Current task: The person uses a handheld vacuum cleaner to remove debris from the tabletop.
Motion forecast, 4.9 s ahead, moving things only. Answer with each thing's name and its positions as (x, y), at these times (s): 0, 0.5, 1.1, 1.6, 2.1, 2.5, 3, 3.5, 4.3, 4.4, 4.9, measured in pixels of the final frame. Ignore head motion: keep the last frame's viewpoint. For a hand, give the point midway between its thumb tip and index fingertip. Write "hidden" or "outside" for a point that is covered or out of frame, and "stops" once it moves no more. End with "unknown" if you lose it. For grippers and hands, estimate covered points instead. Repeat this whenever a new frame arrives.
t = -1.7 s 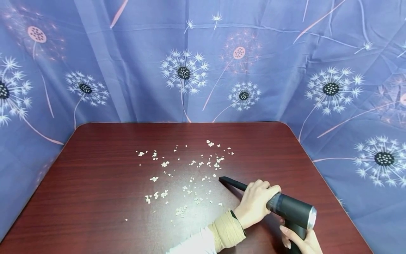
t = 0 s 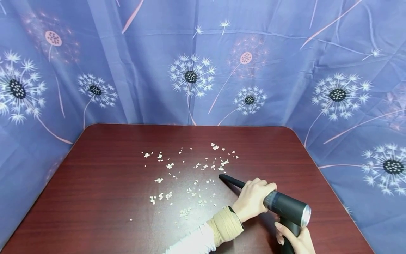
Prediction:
black handheld vacuum cleaner: (280, 204) (280, 202) (278, 199) (278, 198) (278, 197) (278, 196) (278, 195) (278, 195) (276, 193) stops
left hand: (272, 202) (272, 199) (270, 196) (270, 196) (270, 194) (271, 194) (270, 193) (270, 193) (269, 191) stops
right hand: (279, 222) (278, 220) (276, 217) (276, 216) (275, 215) (275, 214) (274, 213) (274, 212) (271, 209) stops

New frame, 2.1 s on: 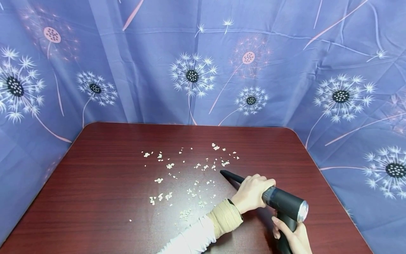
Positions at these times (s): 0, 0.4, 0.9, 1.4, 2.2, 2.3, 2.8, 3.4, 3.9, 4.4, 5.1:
black handheld vacuum cleaner: (279, 200) (280, 199) (279, 197) (279, 197) (277, 195) (277, 195) (276, 194) (275, 190) (272, 187) (270, 184) (280, 188)
left hand: (271, 196) (272, 196) (271, 195) (271, 195) (270, 193) (269, 193) (269, 192) (268, 189) (266, 187) (265, 184) (274, 187)
right hand: (276, 217) (276, 216) (275, 215) (275, 214) (272, 212) (272, 211) (272, 210) (271, 206) (269, 203) (267, 200) (274, 203)

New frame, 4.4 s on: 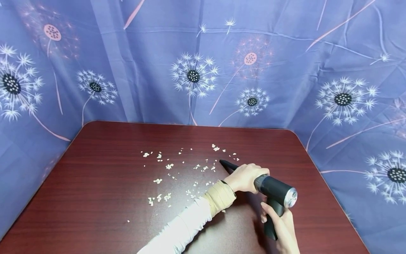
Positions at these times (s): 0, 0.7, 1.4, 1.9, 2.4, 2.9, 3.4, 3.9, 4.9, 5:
black handheld vacuum cleaner: (270, 187) (280, 191) (283, 189) (281, 186) (281, 184) (280, 181) (277, 179) (271, 172) (268, 172) (268, 172)
left hand: (265, 187) (274, 190) (277, 189) (276, 187) (276, 184) (275, 181) (273, 179) (266, 173) (262, 172) (262, 172)
right hand: (266, 203) (274, 206) (277, 205) (276, 202) (276, 199) (275, 197) (273, 194) (268, 188) (264, 188) (263, 188)

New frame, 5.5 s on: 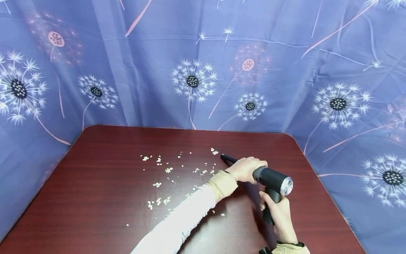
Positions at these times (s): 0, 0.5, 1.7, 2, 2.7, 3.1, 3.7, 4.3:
black handheld vacuum cleaner: (268, 177) (265, 175) (258, 170) (258, 170) (256, 168) (255, 166) (259, 163) (266, 169)
left hand: (262, 178) (260, 175) (253, 171) (254, 171) (252, 169) (251, 168) (255, 165) (264, 169)
right hand: (264, 194) (262, 191) (256, 186) (255, 187) (253, 183) (253, 183) (260, 182) (271, 188)

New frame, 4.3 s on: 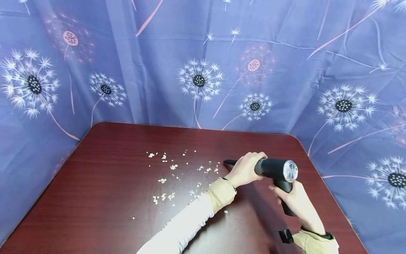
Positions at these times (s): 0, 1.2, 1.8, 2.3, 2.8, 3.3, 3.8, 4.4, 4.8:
black handheld vacuum cleaner: (270, 168) (279, 179) (287, 196) (292, 212) (298, 226) (299, 229) (288, 222) (280, 215) (280, 214)
left hand: (268, 168) (275, 181) (281, 195) (285, 210) (290, 223) (290, 226) (280, 221) (273, 214) (271, 213)
right hand: (274, 187) (283, 200) (293, 219) (300, 233) (308, 250) outside unknown

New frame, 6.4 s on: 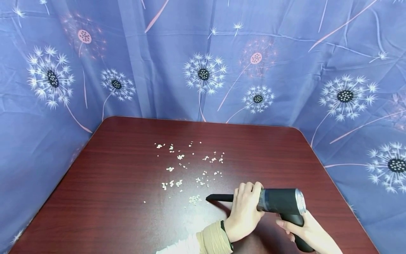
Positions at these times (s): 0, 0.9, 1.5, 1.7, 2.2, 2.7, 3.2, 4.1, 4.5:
black handheld vacuum cleaner: (274, 200) (270, 201) (266, 198) (265, 198) (264, 200) (262, 202) stops
left hand: (265, 201) (259, 203) (255, 200) (255, 200) (254, 203) (251, 206) (250, 206) (247, 204) (248, 203)
right hand: (282, 220) (277, 220) (270, 216) (270, 216) (271, 219) (269, 221) (268, 221) (264, 219) (264, 218)

